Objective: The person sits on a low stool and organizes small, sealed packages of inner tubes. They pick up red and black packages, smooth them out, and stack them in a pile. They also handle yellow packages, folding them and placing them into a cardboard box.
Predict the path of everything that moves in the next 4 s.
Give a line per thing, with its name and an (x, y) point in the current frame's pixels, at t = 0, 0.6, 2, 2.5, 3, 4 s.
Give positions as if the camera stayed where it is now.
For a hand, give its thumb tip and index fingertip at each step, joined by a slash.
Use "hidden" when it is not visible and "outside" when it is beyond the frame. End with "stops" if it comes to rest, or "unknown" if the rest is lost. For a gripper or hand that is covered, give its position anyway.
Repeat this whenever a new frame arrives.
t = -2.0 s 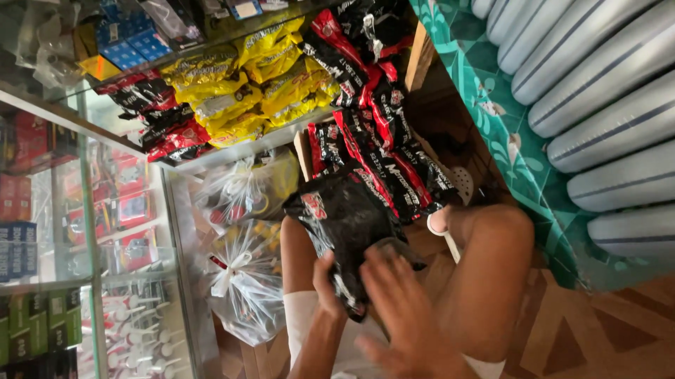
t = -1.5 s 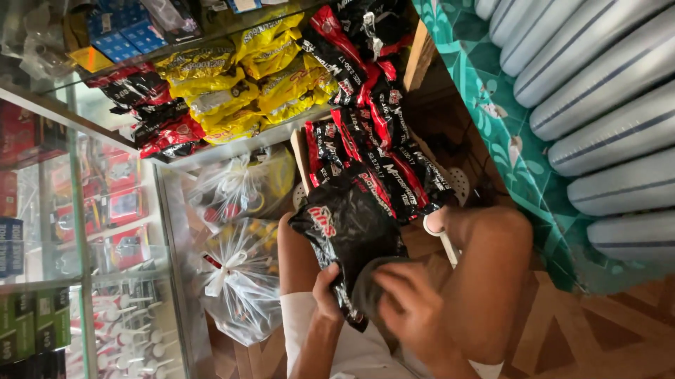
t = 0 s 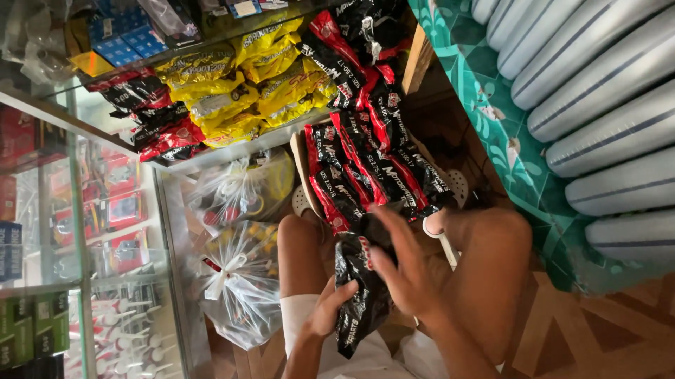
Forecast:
red and black inner tube package: (361, 286) (334, 242) (355, 187) (362, 133) (371, 120) (371, 120)
red and black inner tube package: (321, 147) (321, 147) (321, 147) (321, 147) (313, 142) (291, 134)
small dark wiping cloth: (378, 232) (373, 260) hidden hidden hidden (311, 144)
left hand: (352, 287)/(364, 276) (307, 253)/(326, 241) (356, 219)/(331, 192) (341, 191)/(333, 188) (357, 208)/(346, 203) (288, 155)/(267, 139)
right hand: (373, 253)/(371, 209) (361, 304)/(353, 283) (360, 209)/(379, 186) (368, 133)/(379, 128) (322, 145)/(331, 142) (292, 153)/(309, 134)

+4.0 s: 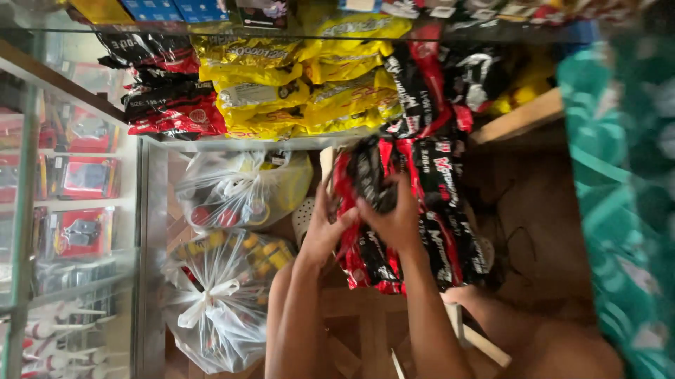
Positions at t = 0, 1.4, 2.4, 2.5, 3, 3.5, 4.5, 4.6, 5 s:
red and black inner tube package: (364, 179) (424, 367) (419, 321) (420, 313) (430, 330) (413, 318) outside outside (428, 371)
small dark wiping cloth: (384, 196) outside hidden hidden hidden hidden outside outside outside
left hand: (358, 211)/(329, 172) (403, 353)/(428, 328) (380, 344)/(412, 322) (379, 335)/(411, 323) (425, 343)/(417, 307) (386, 354)/(392, 318) (361, 373)/outside (357, 369)/(381, 359) (402, 358)/(386, 318)
right hand: (358, 202)/(382, 180) outside outside outside outside/(486, 350) outside outside outside/(513, 363) outside/(442, 350)

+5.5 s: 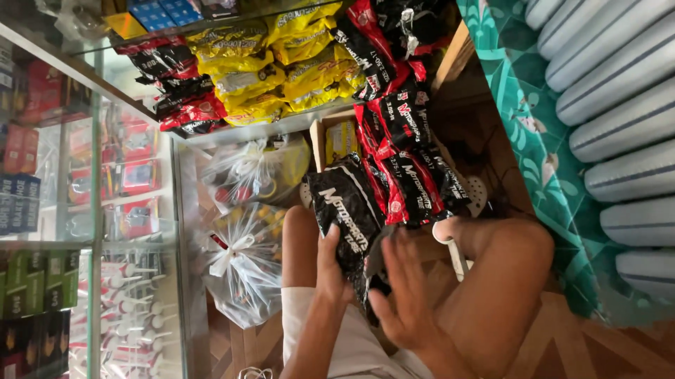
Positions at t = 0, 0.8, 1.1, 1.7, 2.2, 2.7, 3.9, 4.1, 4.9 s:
red and black inner tube package: (346, 221) (334, 231) (334, 237) (344, 254) (361, 259) (345, 244) (421, 176) stops
small dark wiping cloth: (378, 263) (375, 260) (392, 241) (376, 252) (386, 207) (357, 283) (445, 149) hidden hidden
left hand: (334, 230)/(348, 219) (311, 238)/(301, 206) (309, 229)/(332, 212) (324, 239)/(346, 233) (360, 247)/(360, 218) (323, 236)/(330, 218) (371, 205)/(367, 200) (365, 203)/(353, 203) (350, 218)/(331, 201)
right hand: (373, 291)/(385, 242) (351, 305)/(357, 256) (377, 272)/(379, 229) (355, 294)/(369, 237) (348, 284)/(372, 224) (362, 302)/(354, 283) (433, 146)/(442, 144) (398, 133)/(396, 130) (336, 170)/(349, 154)

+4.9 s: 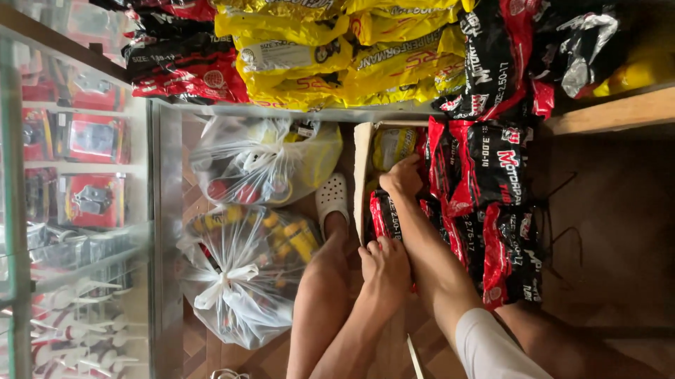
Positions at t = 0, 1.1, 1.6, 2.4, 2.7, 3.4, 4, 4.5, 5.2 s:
yellow inner tube package: (393, 149) (442, 186) (426, 274) outside outside outside outside outside (424, 378)
small dark wiping cloth: hidden hidden (565, 358) hidden hidden outside outside outside outside
left hand: (406, 278)/(388, 251) (405, 226)/(383, 222) (401, 275)/(415, 266) outside outside/(453, 373) outside outside (410, 378)/(440, 372) (397, 368)/(426, 353)
right hand: (390, 178)/(413, 162) (442, 186)/(439, 182) (597, 350)/(613, 317) outside outside outside outside outside outside

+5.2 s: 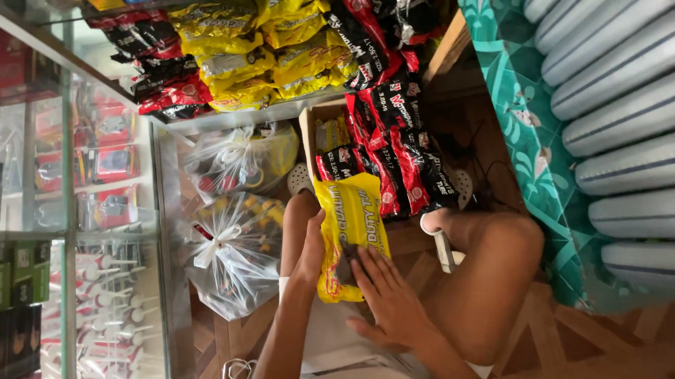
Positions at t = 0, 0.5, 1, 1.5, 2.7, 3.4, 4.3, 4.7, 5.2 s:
yellow inner tube package: (351, 234) (361, 241) (370, 251) (380, 220) (345, 212) (363, 216) (361, 261) (324, 241) (365, 258)
small dark wiping cloth: (350, 265) (345, 239) (356, 211) (414, 229) (385, 238) (359, 244) (362, 224) (357, 260) hidden
left hand: (321, 215)/(348, 215) (339, 219)/(372, 231) (351, 233)/(376, 238) (384, 255)/(361, 199) (341, 224)/(355, 212) (339, 238)/(366, 228) (345, 254)/(359, 238) (291, 236)/(312, 221) (352, 252)/(362, 250)
right hand: (347, 320)/(354, 262) (348, 302)/(348, 247) (346, 262)/(357, 211) (387, 268)/(406, 214) (354, 280)/(390, 237) (344, 305)/(361, 247) (354, 263)/(364, 217) (360, 288)/(359, 265) (360, 295)/(375, 242)

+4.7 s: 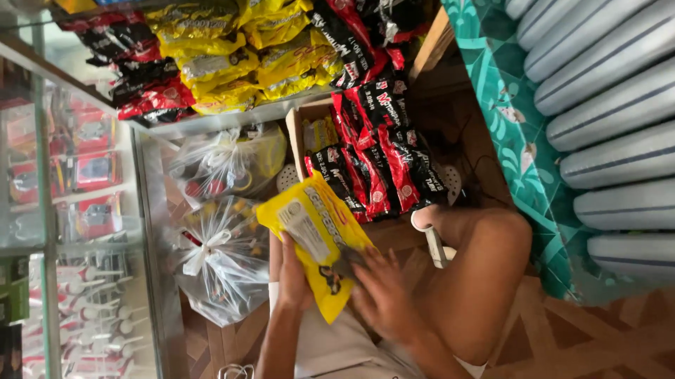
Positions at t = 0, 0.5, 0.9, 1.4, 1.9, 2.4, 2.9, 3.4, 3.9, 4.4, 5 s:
yellow inner tube package: (316, 242) (358, 259) (386, 250) (363, 275) (349, 204) (346, 195) (352, 205) stops
yellow inner tube package: (320, 133) (320, 133) (320, 133) (320, 133) (320, 133) (320, 133) (320, 133) (324, 157) (323, 154) (323, 158) (321, 143)
small dark wiping cloth: (350, 261) hidden hidden hidden hidden hidden (316, 143) (290, 143) (288, 138) stops
left hand: (283, 238)/(305, 221) (345, 253)/(355, 251) (332, 252)/(320, 230) (379, 274)/(357, 255) (339, 193)/(341, 195) (357, 197)/(340, 195) (313, 137)/(312, 139) (289, 148)/(287, 143) (288, 144)/(289, 140) (288, 139)/(289, 137) (292, 146)/(291, 139)
right hand: (353, 289)/(353, 266) (354, 296)/(369, 242) (403, 275)/(381, 260) (359, 302)/(365, 264) (336, 210)/(364, 182) (344, 196)/(364, 187) (329, 153)/(328, 117) (335, 153)/(327, 138) (322, 146)/(322, 138) (330, 151)/(328, 144) (322, 153)/(317, 139)

